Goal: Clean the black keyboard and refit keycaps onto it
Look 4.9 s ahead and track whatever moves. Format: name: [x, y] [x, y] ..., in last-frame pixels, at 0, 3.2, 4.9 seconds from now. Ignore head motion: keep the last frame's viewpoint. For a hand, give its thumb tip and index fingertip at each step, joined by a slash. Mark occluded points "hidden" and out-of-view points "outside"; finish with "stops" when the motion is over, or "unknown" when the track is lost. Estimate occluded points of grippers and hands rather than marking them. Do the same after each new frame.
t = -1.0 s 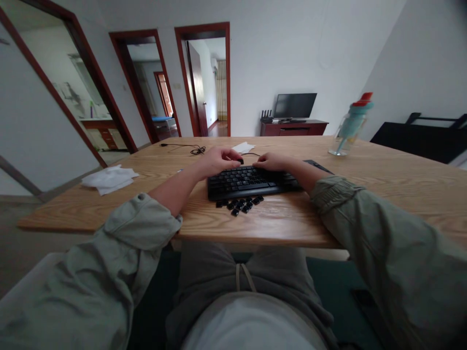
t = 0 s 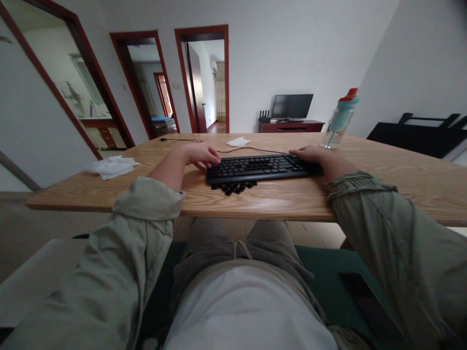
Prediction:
left hand: [220, 165]/[220, 163] [236, 163]/[237, 162] [230, 171]/[242, 164]

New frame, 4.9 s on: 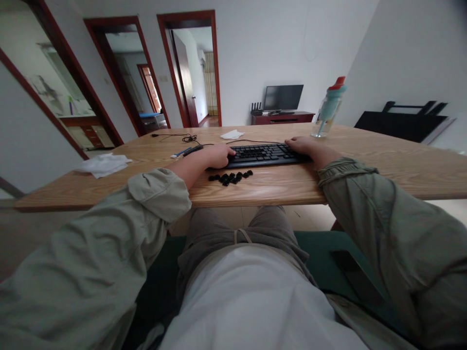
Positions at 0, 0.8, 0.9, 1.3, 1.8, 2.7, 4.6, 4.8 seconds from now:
black-handled tool: [192, 150] [192, 149] [192, 149] [195, 146] [247, 115] [249, 126] [247, 133] [249, 132]
left hand: [225, 163]/[236, 155] [214, 142]/[212, 139] [200, 145]/[197, 144] [191, 152]/[190, 151] [239, 136]/[237, 130] [229, 153]/[231, 154] stops
right hand: [284, 140]/[288, 142] [283, 141]/[286, 142] [283, 141]/[286, 143] [283, 141]/[287, 142] [228, 122]/[229, 134] [232, 134]/[238, 146] [231, 142]/[233, 148] [234, 142]/[235, 147]

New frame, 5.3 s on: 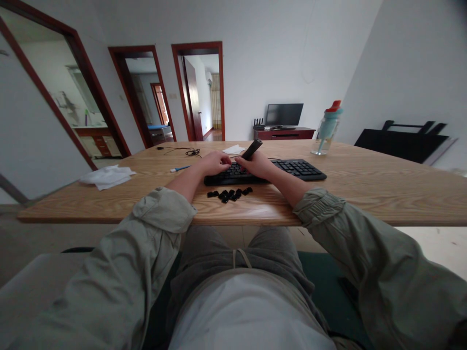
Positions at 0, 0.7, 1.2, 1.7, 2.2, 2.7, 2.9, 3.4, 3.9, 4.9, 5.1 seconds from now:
black-handled tool: [250, 151] [261, 144] [262, 144] [252, 155] stops
right hand: [235, 159]/[239, 165] [246, 148]/[248, 155] [245, 152]/[247, 153] [242, 166]/[238, 162] [238, 163]/[239, 159] [236, 161]/[239, 157] [235, 161]/[239, 159] [237, 158]/[240, 153] [240, 153]/[242, 151] [238, 158]/[241, 152] [238, 159]/[240, 153]

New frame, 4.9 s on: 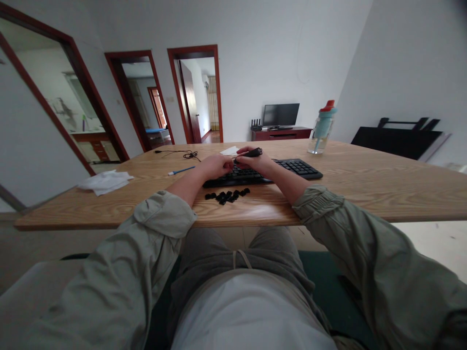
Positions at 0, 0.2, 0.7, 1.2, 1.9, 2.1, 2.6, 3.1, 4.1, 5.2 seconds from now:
black-handled tool: [250, 155] [249, 155] [248, 160] [247, 163] [247, 157] [246, 154] [242, 150] [240, 149] [233, 151] [240, 154]
right hand: [236, 159]/[238, 154] [235, 161]/[237, 154] [237, 170]/[234, 167] [237, 172]/[235, 170] [235, 168]/[234, 166] [231, 166]/[236, 166] [226, 163]/[235, 165] [225, 163]/[234, 166] [226, 168]/[228, 169] [225, 163]/[233, 169]

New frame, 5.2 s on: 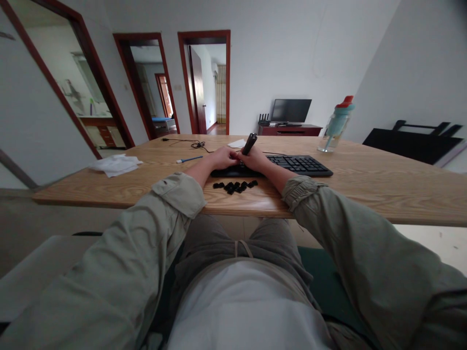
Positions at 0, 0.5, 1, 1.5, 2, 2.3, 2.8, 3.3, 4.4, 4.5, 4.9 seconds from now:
black-handled tool: [248, 146] [253, 139] [254, 138] [247, 153] [245, 155] [244, 153] [216, 141] [207, 147] [210, 149] stops
left hand: [238, 163]/[241, 164] [241, 157]/[242, 157] [235, 144]/[231, 145] [235, 154]/[231, 152] [231, 161]/[233, 158] [235, 155]/[232, 152] [207, 129]/[204, 123] [207, 133]/[204, 125] [215, 141]/[213, 131] stops
right hand: [233, 154]/[240, 160] [239, 150]/[245, 154] [262, 124]/[255, 137] [253, 148]/[256, 153] [252, 151]/[253, 156] [253, 149]/[254, 154] [257, 155]/[256, 152] [254, 164]/[250, 163] stops

